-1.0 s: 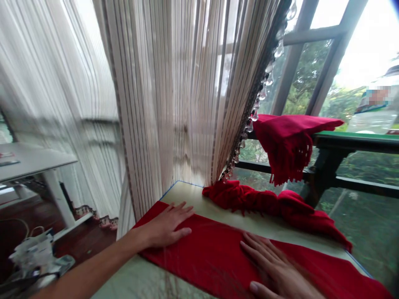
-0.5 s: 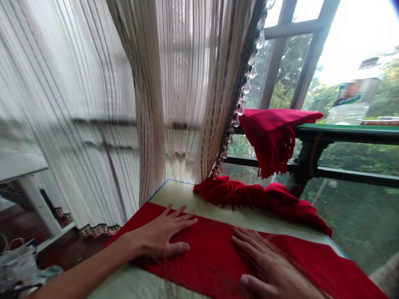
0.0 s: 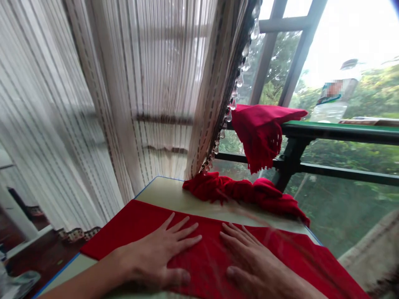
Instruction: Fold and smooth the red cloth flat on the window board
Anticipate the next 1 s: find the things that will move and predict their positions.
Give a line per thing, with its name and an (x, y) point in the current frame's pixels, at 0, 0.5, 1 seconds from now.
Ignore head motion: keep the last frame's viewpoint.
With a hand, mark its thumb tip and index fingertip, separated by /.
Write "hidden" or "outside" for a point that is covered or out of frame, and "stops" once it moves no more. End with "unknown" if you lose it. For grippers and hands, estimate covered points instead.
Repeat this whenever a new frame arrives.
left hand: (191, 287)/(204, 239) (197, 267)/(207, 232) (201, 268)/(211, 229)
right hand: (231, 275)/(221, 232) (232, 276)/(223, 230) (234, 271)/(227, 226)

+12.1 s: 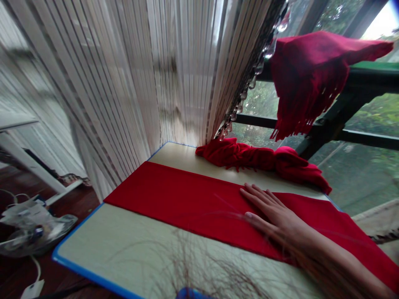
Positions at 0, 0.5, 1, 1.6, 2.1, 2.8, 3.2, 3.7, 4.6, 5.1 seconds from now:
long folded red cloth: (228, 212) (228, 212) (228, 212) (238, 215) (234, 213) (226, 211) (226, 212) (227, 211) (225, 211) (221, 209)
right hand: (245, 216)/(240, 190) (245, 216)/(240, 190) (246, 216)/(239, 191) (244, 216)/(239, 189) (247, 216)/(241, 188) (224, 210)/(224, 185) (227, 211)/(226, 186) (231, 201)/(229, 184) (227, 210)/(224, 185) (219, 228)/(211, 194)

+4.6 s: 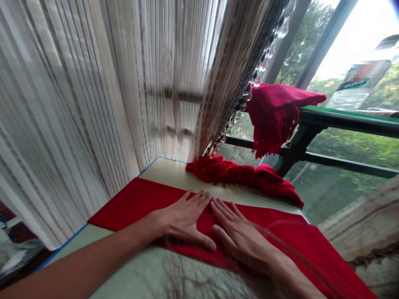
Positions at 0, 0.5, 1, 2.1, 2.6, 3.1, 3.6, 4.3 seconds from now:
left hand: (215, 251)/(213, 197) (204, 203)/(207, 193) (204, 199)/(205, 189) (210, 206)/(210, 191) (208, 207)/(210, 192) (214, 220)/(212, 198) (216, 226)/(211, 198) unknown
right hand: (213, 228)/(211, 202) (205, 247)/(199, 212) (209, 234)/(205, 206) (211, 222)/(212, 197) (209, 224)/(211, 201) (210, 224)/(212, 201) (217, 218)/(217, 200) (217, 218)/(218, 200)

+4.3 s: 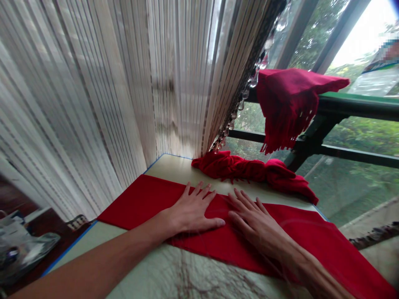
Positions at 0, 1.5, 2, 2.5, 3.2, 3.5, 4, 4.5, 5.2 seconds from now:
long folded red cloth: (219, 228) (213, 224) (220, 223) (221, 208) (221, 210) stops
right hand: (227, 215)/(226, 196) (222, 223)/(221, 199) (294, 233)/(287, 211) (265, 207)/(260, 190) unknown

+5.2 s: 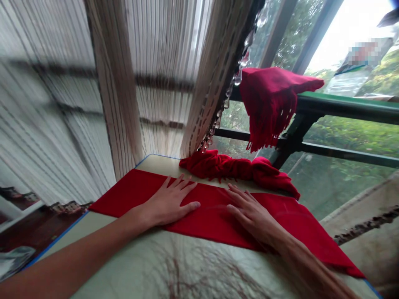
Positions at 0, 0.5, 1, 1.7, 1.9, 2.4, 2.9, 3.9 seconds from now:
left hand: (200, 205)/(197, 184) (196, 203)/(193, 182) (199, 208)/(197, 186) (204, 239)/(206, 235) (205, 235)/(204, 237) (205, 235)/(204, 238) (203, 199)/(207, 191) (210, 237)/(213, 197)

